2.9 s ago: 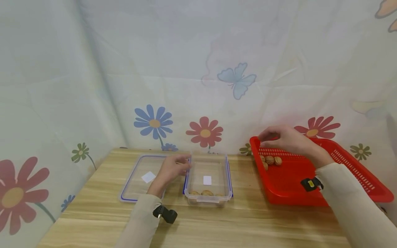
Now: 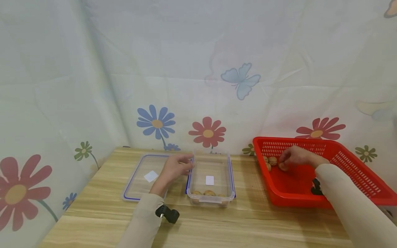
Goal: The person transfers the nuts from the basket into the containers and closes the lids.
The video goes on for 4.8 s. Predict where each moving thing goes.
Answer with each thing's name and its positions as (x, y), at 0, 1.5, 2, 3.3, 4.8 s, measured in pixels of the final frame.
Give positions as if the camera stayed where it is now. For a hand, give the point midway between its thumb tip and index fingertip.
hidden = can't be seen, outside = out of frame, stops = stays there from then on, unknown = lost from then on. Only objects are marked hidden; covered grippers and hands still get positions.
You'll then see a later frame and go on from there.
light brown walnut: (283, 166) (270, 147) (264, 143) (225, 154) (200, 183)
right hand: (273, 164) (263, 146) (257, 142) (221, 153) (195, 180)

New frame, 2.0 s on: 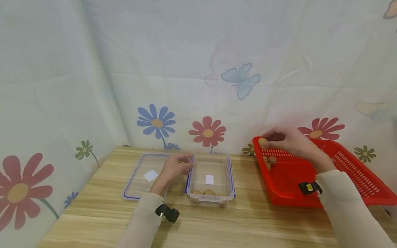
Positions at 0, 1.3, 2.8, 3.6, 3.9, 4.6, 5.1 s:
light brown walnut: (263, 143) (225, 154) (200, 182) (200, 186) stops
right hand: (257, 142) (221, 153) (195, 179) (195, 184) (195, 184) (199, 175) (214, 157)

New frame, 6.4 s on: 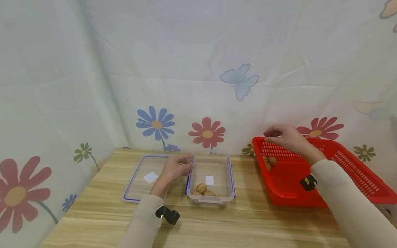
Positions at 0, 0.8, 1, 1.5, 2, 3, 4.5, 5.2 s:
brown walnut: (272, 161) (272, 161) (272, 161) (272, 161) (273, 164) (272, 149) (242, 148) (225, 161)
right hand: (259, 138) (264, 149) (265, 150) (265, 157) (266, 162) (265, 148) (239, 147) (222, 160)

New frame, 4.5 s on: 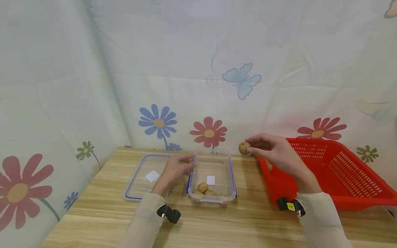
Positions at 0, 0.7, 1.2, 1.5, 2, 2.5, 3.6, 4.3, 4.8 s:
brown walnut: (244, 147) (227, 161) (218, 172) (215, 177) (212, 184) (212, 187) stops
right hand: (241, 147) (224, 159) (214, 169) (210, 175) (207, 181) (206, 183) (210, 177) (224, 158) (239, 147)

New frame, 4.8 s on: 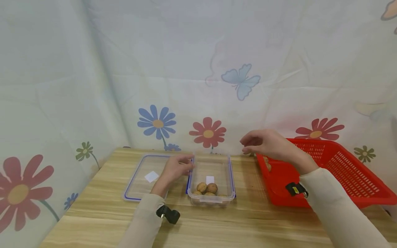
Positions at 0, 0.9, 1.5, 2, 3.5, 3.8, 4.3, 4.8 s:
light brown walnut: (269, 167) (269, 167) (269, 167) (269, 167) (272, 156) (273, 147) (263, 140) (249, 149)
right hand: (238, 147) (260, 148) (261, 159) (259, 164) (264, 155) (265, 147) (255, 142) (243, 149)

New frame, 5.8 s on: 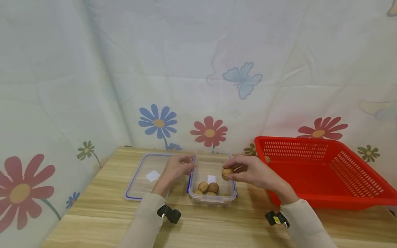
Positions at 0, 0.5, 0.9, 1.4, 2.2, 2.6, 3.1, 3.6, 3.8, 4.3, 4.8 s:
light brown walnut: (227, 174) (224, 181) (224, 186) stops
right hand: (221, 172) (217, 180) (217, 185) (215, 187) (217, 175) (232, 155) (252, 141) (261, 143) (262, 146) (262, 155) (260, 159)

